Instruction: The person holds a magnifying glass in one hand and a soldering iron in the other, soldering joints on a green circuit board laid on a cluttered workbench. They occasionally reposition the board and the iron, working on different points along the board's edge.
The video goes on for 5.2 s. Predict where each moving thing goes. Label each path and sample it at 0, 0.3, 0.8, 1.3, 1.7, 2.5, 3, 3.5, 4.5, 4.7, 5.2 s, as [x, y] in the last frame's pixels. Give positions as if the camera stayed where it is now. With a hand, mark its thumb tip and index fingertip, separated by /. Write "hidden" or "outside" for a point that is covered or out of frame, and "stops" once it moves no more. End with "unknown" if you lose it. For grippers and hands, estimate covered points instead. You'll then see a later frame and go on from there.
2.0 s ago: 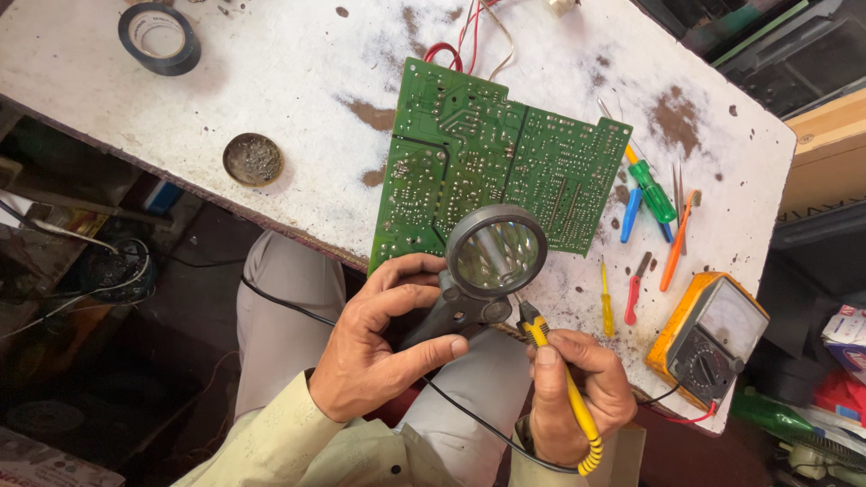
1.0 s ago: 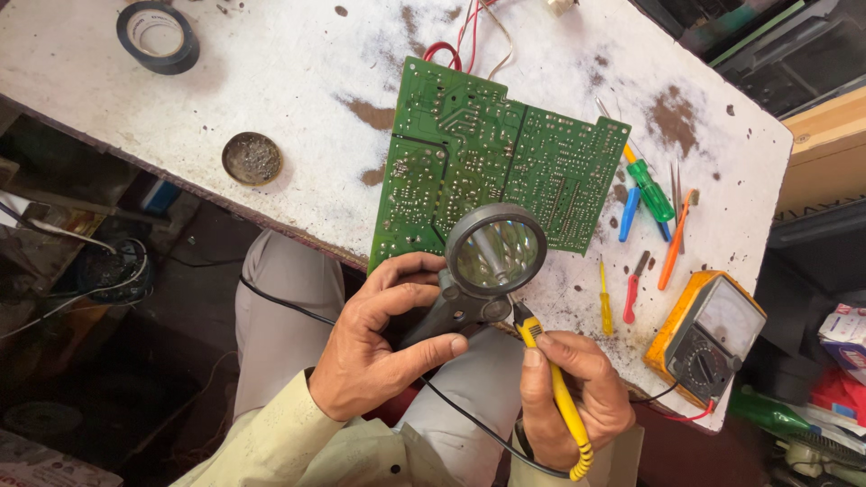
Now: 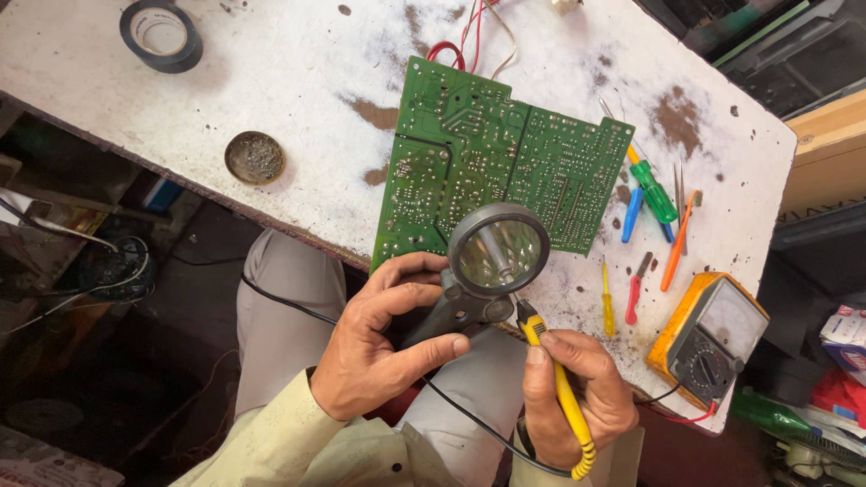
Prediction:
yellow soldering iron: [533, 327] [533, 328] [550, 331] [544, 328] [544, 330] [536, 329] [538, 332] [542, 330] [547, 318] stops
right hand: [539, 351]/[551, 342] [540, 352]/[552, 345] [562, 351]/[572, 346] [559, 348]/[567, 342] [559, 350]/[567, 346] [552, 350]/[560, 347] [551, 354]/[561, 348] [564, 347]/[567, 342] [573, 331]/[573, 330] stops

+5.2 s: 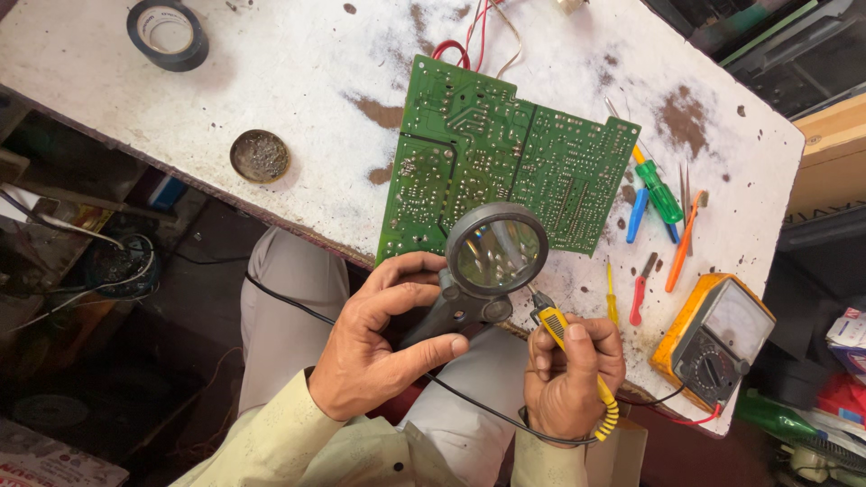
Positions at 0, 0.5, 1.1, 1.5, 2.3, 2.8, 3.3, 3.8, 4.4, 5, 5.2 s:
black magnifying glass: [480, 273] [480, 274] [482, 273] [482, 274] [481, 274] [480, 269] [477, 265] [477, 265] [453, 262] [481, 275] [484, 279]
yellow soldering iron: [549, 318] [549, 318] [562, 323] [551, 315] [550, 315] [593, 347] [586, 383] [587, 392] [583, 395] [616, 402] [623, 395]
left hand: [462, 354]/[454, 305] [462, 352]/[454, 306] [463, 352]/[455, 306] [464, 353]/[455, 305] [463, 352]/[454, 305] [462, 348]/[454, 302] [456, 340]/[449, 299] [455, 340]/[451, 298] [434, 338]/[434, 287] [455, 350]/[450, 306] [460, 352]/[455, 308]
right hand: [578, 330]/[576, 329] [577, 332]/[576, 329] [592, 337]/[586, 337] [581, 328]/[580, 328] [580, 327]/[578, 330] [625, 364]/[605, 356] [616, 412]/[593, 386] [614, 414]/[600, 396] [606, 425]/[601, 404] [641, 420]/[617, 425] [654, 413]/[618, 414]

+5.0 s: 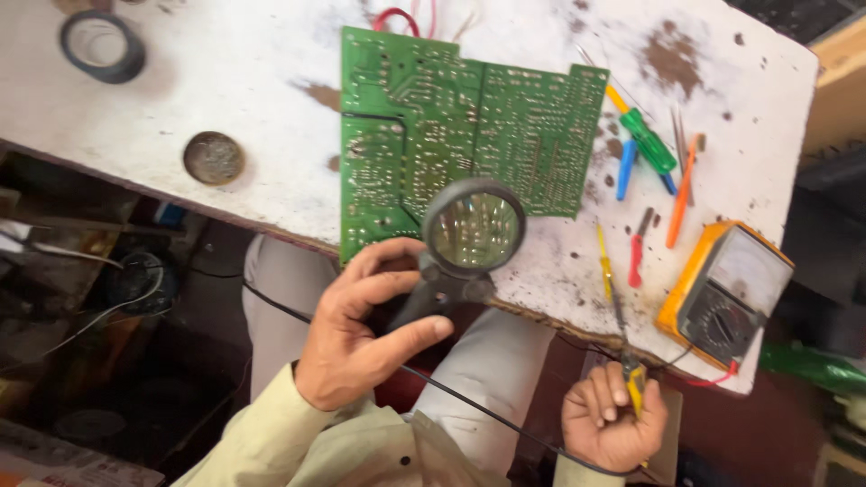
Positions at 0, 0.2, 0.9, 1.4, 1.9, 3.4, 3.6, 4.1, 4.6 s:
black magnifying glass: [461, 253] [465, 256] [470, 265] [484, 258] [474, 257] [464, 245] [467, 245] [472, 256] [471, 254]
yellow soldering iron: [632, 369] [638, 361] [639, 330] [642, 332] [647, 336] [600, 259] [565, 266] [536, 269] [552, 247]
orange toothbrush: [683, 193] [683, 193] [683, 193] [683, 193] [683, 193] [549, 206] [513, 211] [469, 244] [500, 209]
left hand: [441, 333]/[433, 288] [446, 334]/[439, 290] [451, 341]/[442, 293] [463, 336]/[451, 290] [455, 335]/[449, 287] [450, 321]/[442, 279] [452, 325]/[443, 278] stops
right hand: [659, 385]/[634, 392] [673, 377]/[634, 381] [677, 370]/[654, 342] [696, 383]/[656, 349] [669, 376]/[659, 352] [562, 247]/[579, 227] [524, 250]/[549, 237] [513, 271]/[517, 265] [517, 267]/[515, 242]

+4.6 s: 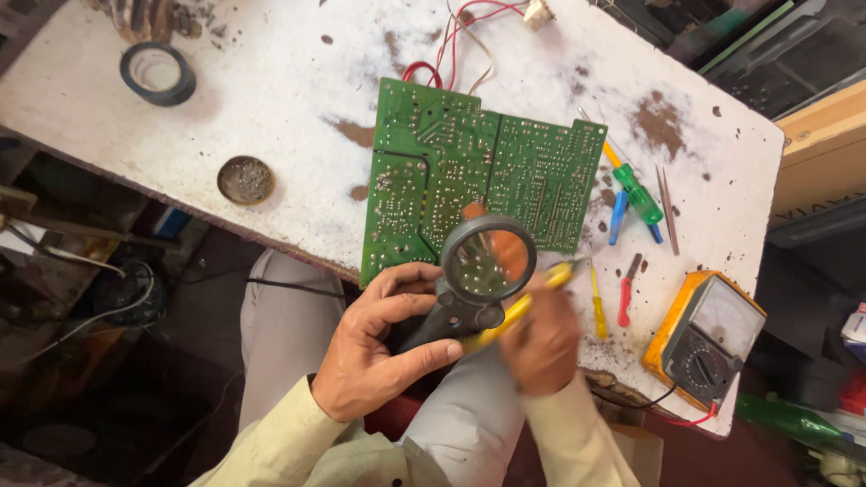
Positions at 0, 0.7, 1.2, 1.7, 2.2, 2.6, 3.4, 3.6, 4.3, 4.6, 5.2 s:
black magnifying glass: [475, 284] [480, 263] [478, 265] [480, 266] [474, 261] [475, 259] [465, 260] [457, 261] [455, 270] [458, 273] [461, 294]
yellow soldering iron: [548, 283] [646, 304] [579, 273] [572, 260] [562, 256] [606, 306] [700, 292] [714, 309] [688, 348] [680, 358] [680, 363]
orange toothbrush: [501, 243] [582, 246] [521, 237] [514, 224] [502, 223] [542, 269] [647, 260] [642, 263] [644, 283] stops
left hand: [454, 355]/[450, 308] [462, 337]/[459, 295] [461, 341]/[455, 297] [461, 341]/[457, 296] [460, 338]/[453, 295] [458, 335]/[454, 292] [451, 336]/[446, 296] [444, 337]/[439, 296] [438, 346]/[436, 301] [442, 349]/[439, 303] [443, 366]/[438, 320]
right hand: [514, 300]/[513, 275] [576, 280]/[603, 292] [523, 270]/[538, 274] [516, 272]/[520, 262] [502, 271]/[513, 266] [544, 291]/[556, 298] [652, 286]/[660, 290] [657, 287]/[667, 291] [724, 386]/[697, 372] [701, 387]/[694, 372] [707, 394]/[690, 379]

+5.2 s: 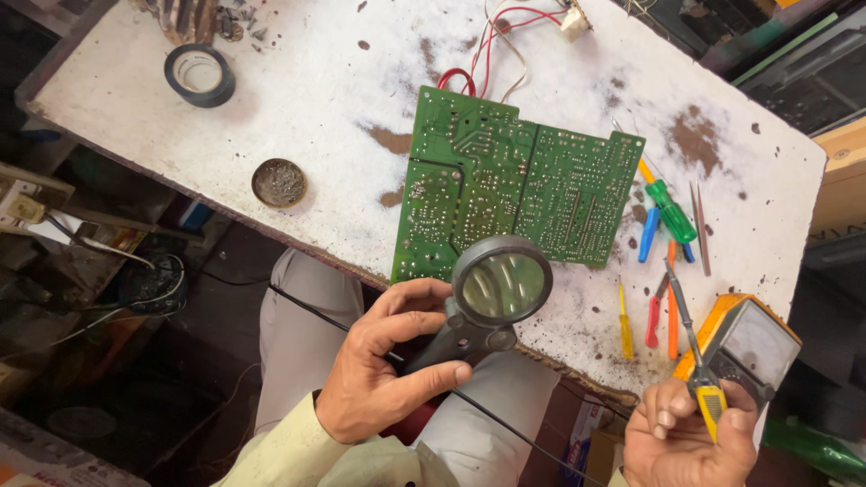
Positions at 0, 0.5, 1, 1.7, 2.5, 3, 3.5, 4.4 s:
yellow soldering iron: [705, 387] [689, 392] [670, 394] [585, 367] [562, 328] [562, 327] [565, 332] [568, 333]
right hand: [732, 421]/[715, 404] [719, 426]/[699, 413] [687, 425]/[688, 413] [607, 391]/[608, 370] [584, 342]/[579, 325] [585, 339]/[577, 323] [590, 343]/[582, 327] [593, 347]/[586, 329]

